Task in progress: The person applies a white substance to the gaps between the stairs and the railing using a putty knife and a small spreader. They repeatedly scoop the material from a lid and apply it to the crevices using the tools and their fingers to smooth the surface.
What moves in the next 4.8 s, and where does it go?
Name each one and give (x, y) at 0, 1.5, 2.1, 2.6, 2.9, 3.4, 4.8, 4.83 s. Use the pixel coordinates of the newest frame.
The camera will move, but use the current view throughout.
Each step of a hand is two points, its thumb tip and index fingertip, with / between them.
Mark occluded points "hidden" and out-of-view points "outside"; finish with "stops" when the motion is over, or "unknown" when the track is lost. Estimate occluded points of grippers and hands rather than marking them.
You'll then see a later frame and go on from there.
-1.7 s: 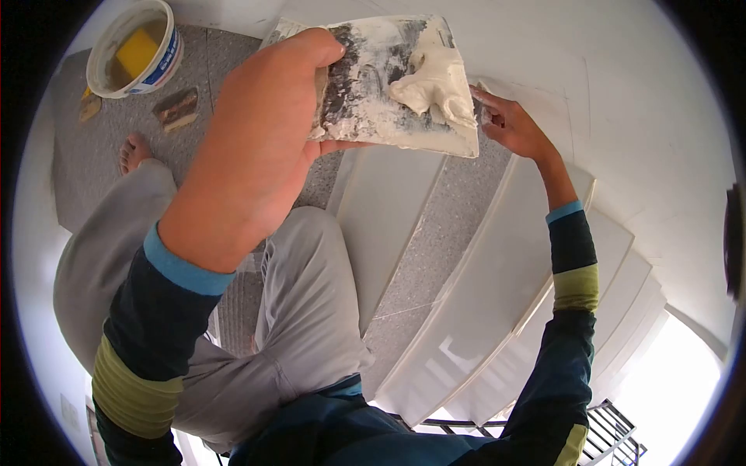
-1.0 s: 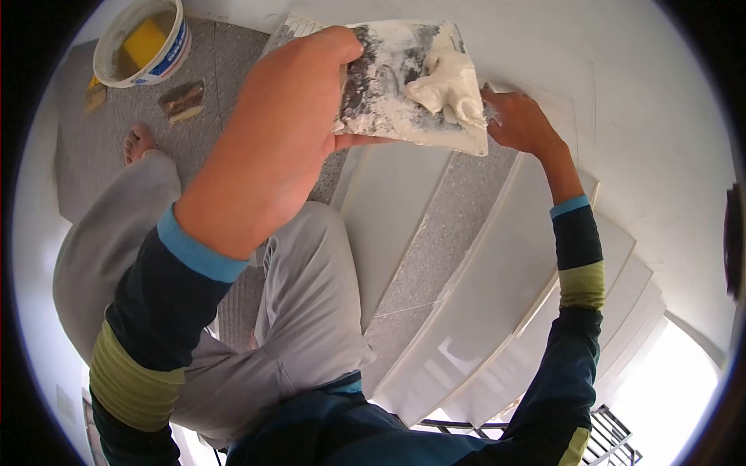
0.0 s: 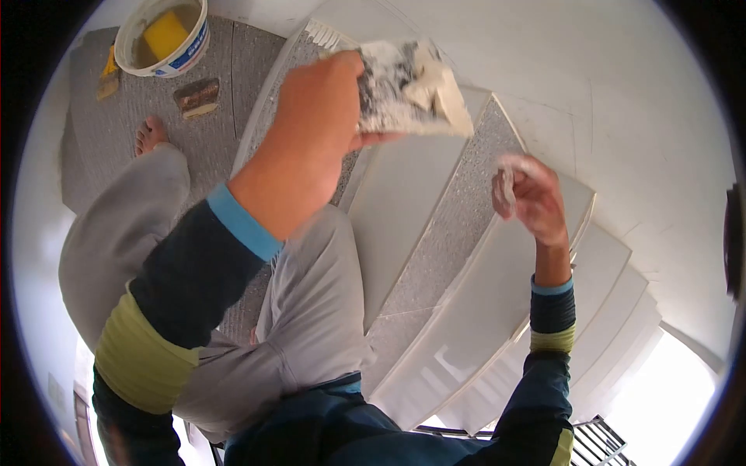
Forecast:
wide metal putty scraper with white filler: (404, 90) (410, 88) (411, 88) (411, 97) (423, 140) (400, 89) (407, 99) (407, 100)
left hand: (370, 56)/(391, 64) (374, 54)/(395, 62) (370, 61)/(397, 69) (378, 60)/(395, 72) (398, 100)/(412, 113) (367, 61)/(392, 71) (369, 69)/(395, 87) (369, 70)/(395, 88)
right hand: (506, 206)/(490, 154) (494, 160)/(472, 130) (490, 171)/(466, 141) (484, 186)/(460, 163) (506, 215)/(501, 163) (500, 209)/(480, 160) (471, 212)/(445, 177) (471, 209)/(447, 171)

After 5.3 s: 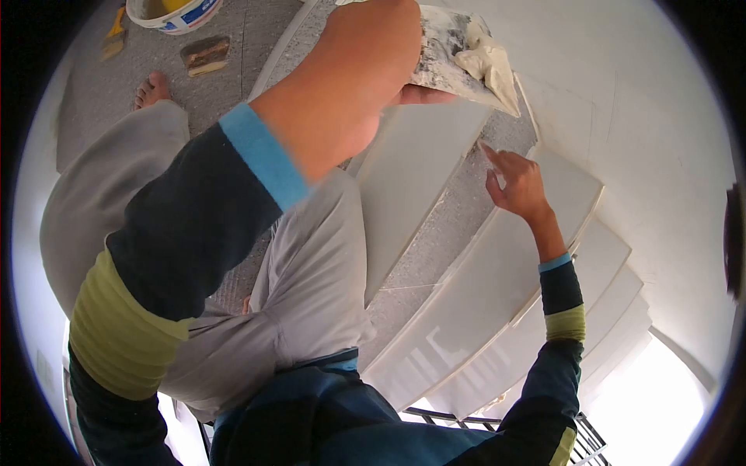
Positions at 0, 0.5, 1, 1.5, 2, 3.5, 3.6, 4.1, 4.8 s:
wide metal putty scraper with white filler: (458, 52) (459, 53) (464, 58) (459, 64) (453, 71) (416, 45) (415, 42) (420, 46) (437, 72)
right hand: (497, 172)/(484, 137) (484, 181)/(461, 152) (467, 204)/(449, 168) (483, 173)/(466, 140) (459, 249)/(433, 220) (524, 111)/(508, 74) (523, 110)/(506, 73) (508, 157)/(482, 120) (513, 142)/(500, 98)

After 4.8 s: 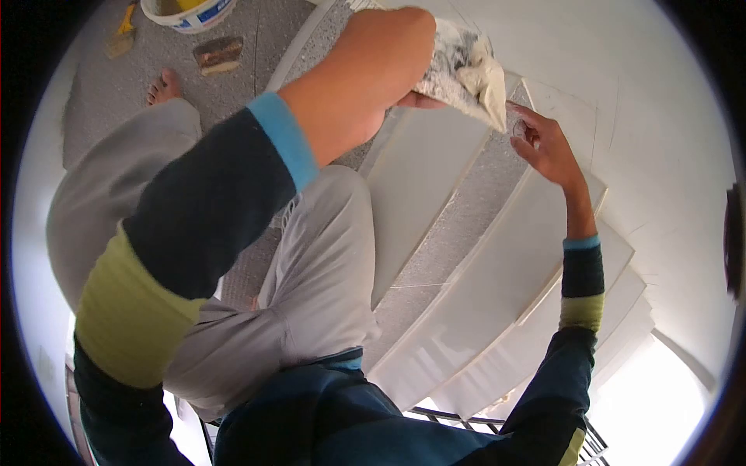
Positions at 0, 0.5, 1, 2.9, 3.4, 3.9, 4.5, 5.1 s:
wide metal putty scraper with white filler: (457, 70) (471, 196) (434, 133) hidden hidden hidden (464, 353) (471, 373)
left hand: (430, 31)/(447, 46) (471, 151)/(477, 165) (343, 51)/(387, 65) unknown
right hand: (521, 142)/(509, 99) (479, 280)/(495, 236) (463, 244)/(454, 202) unknown

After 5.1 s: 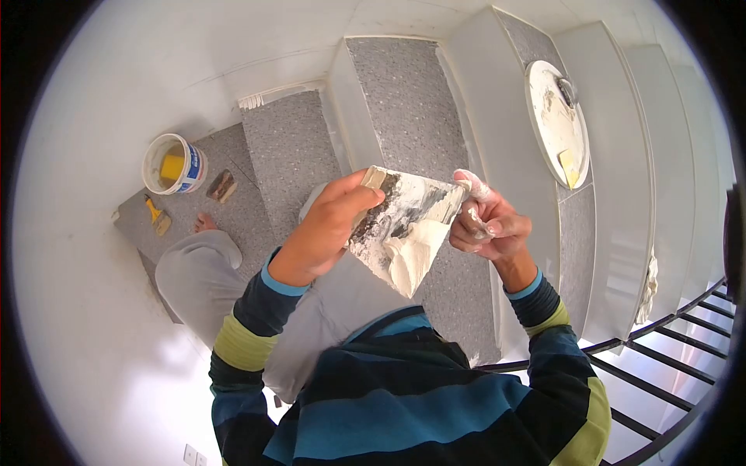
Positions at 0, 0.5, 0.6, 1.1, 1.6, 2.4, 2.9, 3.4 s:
wide metal putty scraper with white filler: (404, 226) (402, 223) (398, 220) (384, 215) (392, 218) (365, 205) (351, 194) (345, 192)
left hand: (375, 189)/(395, 176) (373, 187)/(394, 174) (370, 184)/(391, 173) (358, 180)/(377, 170) (373, 184)/(382, 189) (347, 176)/(360, 172) (332, 170)/(342, 165) (328, 168)/(338, 164)
right hand: (493, 226)/(448, 168) (490, 226)/(445, 169) (491, 225)/(446, 171) (485, 189)/(454, 155) (454, 193)/(450, 149) (603, 163)/(611, 160) (592, 124)/(599, 118) (592, 132)/(599, 114)

